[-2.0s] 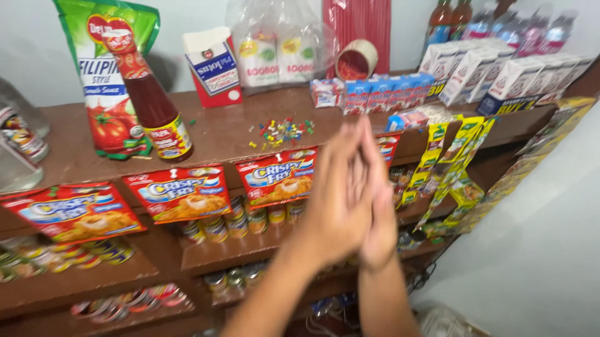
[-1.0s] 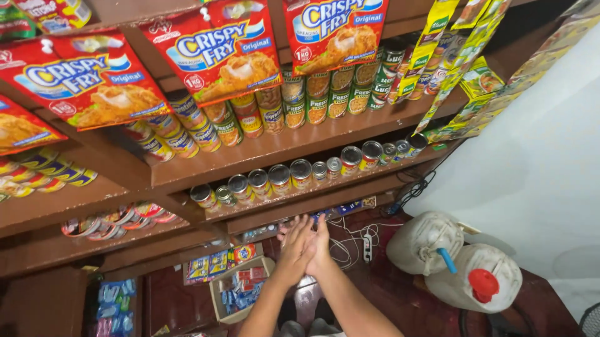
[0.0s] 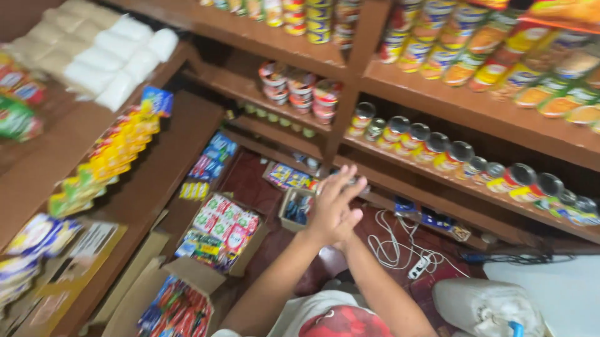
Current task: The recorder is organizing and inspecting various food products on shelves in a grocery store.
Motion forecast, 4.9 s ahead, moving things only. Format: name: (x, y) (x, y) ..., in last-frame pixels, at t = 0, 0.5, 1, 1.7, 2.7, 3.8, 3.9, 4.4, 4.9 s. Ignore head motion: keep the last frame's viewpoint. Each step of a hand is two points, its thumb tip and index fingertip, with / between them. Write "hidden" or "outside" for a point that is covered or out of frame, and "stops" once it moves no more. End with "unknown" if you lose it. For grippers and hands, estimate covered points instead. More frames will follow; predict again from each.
left hand: (361, 214)/(361, 180) (194, 275)/(192, 276) (187, 296)/(195, 303) (184, 301)/(192, 295) (166, 335)/(182, 335) outside outside outside outside
right hand: (328, 201)/(321, 191) (287, 187)/(278, 187) (216, 249)/(213, 234) (212, 250)/(210, 271) (203, 266)/(195, 280) (185, 328)/(185, 333) (185, 322)/(186, 327) (189, 333)/(192, 334) (205, 336)/(204, 333)

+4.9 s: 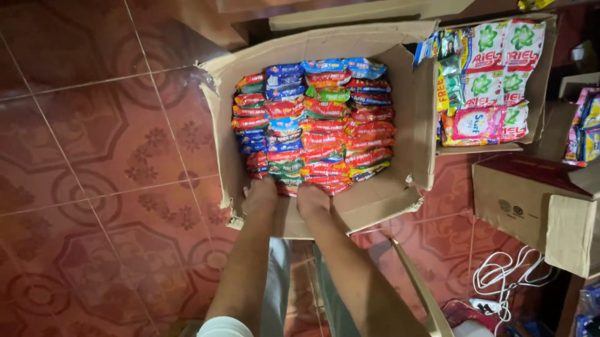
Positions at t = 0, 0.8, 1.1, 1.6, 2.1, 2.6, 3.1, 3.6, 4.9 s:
red pancit canton noodle packet: (288, 190) (312, 247) outside hidden hidden hidden hidden hidden hidden
left hand: (270, 183)/(268, 178) (312, 258)/(307, 232) outside/(380, 332) unknown
right hand: (305, 200)/(305, 193) (331, 238)/(333, 230) outside/(394, 286) unknown

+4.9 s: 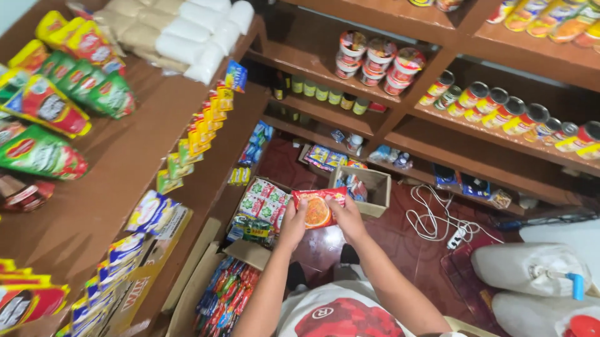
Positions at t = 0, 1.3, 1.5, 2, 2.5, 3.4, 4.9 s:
red pancit canton noodle packet: (319, 208) (410, 175) (406, 172) (426, 171) (427, 169) (410, 159) (420, 160)
left hand: (303, 201)/(307, 200) (399, 174)/(395, 171) (395, 171)/(392, 169) (415, 174)/(407, 161) (413, 168)/(408, 158) (403, 155)/(403, 152) (413, 173)/(409, 155)
right hand: (330, 199)/(328, 194) (431, 171)/(429, 166) (428, 167)/(425, 164) (447, 173)/(445, 169) (444, 178)/(450, 168) (422, 170)/(425, 172) (423, 174)/(437, 159)

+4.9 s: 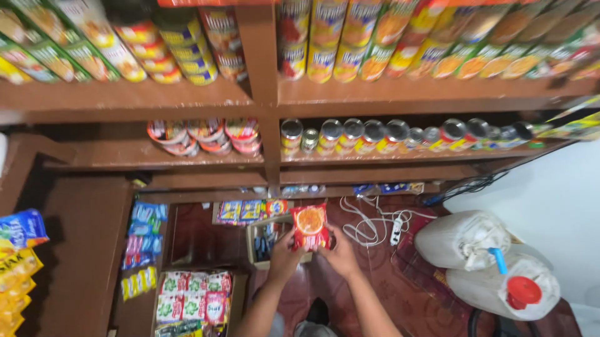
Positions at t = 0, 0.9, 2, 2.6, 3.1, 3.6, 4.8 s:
red pancit canton noodle packet: (310, 227) (310, 195) (305, 193) (303, 187) (299, 182) stops
small cardboard box of blue and red sachets: (272, 241) (272, 241) (272, 241) (272, 241) (272, 241) (287, 258) (301, 285)
left hand: (307, 246)/(298, 225) (306, 204)/(304, 194) (298, 206)/(300, 203) (299, 214)/(298, 212) (288, 226)/(289, 229) (275, 244)/(260, 238) (272, 297)/(272, 287)
right hand: (315, 248)/(325, 223) (311, 204)/(320, 188) (305, 196)/(314, 183) (308, 197)/(320, 178) (307, 219)/(312, 208) (310, 239)/(323, 231) (332, 292)/(329, 289)

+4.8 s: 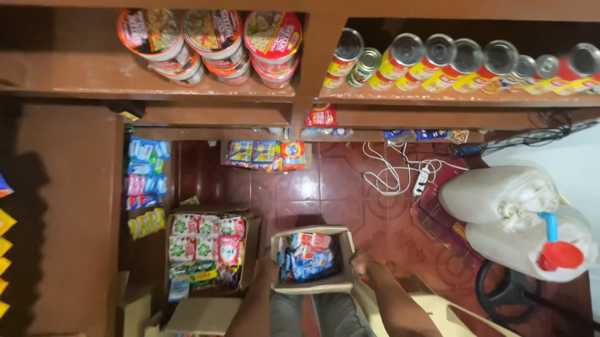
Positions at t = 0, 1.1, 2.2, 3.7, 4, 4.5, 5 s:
small cardboard box of blue and red sachets: (312, 258) (361, 268) (354, 198) (322, 164) stops
left hand: (273, 262)/(273, 250) (320, 251)/(324, 239) (313, 195)/(310, 187) (266, 285)/(282, 284) (218, 327)/(243, 318) outside outside
right hand: (345, 260)/(342, 256) (399, 296)/(392, 293) (395, 201)/(396, 197) (332, 233)/(321, 240) (270, 257)/(267, 262) outside outside

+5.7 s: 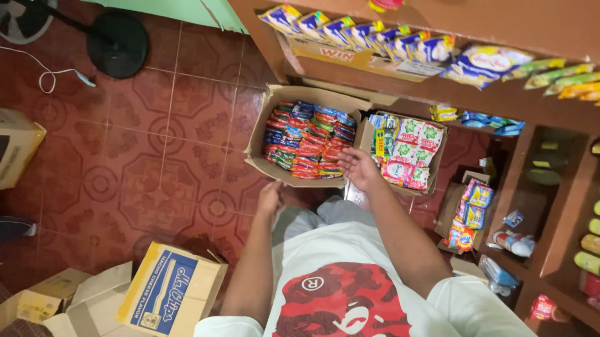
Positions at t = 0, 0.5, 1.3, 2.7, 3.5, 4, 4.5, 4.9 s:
left hand: (278, 179)/(286, 185) (251, 140)/(257, 143) (249, 169)/(253, 172) (283, 120)/(286, 110) (295, 118)/(299, 117) (293, 108)/(300, 110) (291, 107)/(295, 109) (280, 96)/(289, 98)
right hand: (351, 148)/(344, 149) (332, 139)/(324, 136) (291, 174)/(287, 170) (290, 121)/(291, 118) (305, 115)/(305, 115) (306, 109)/(306, 110) (315, 109)/(314, 108) (312, 113)/(310, 115)

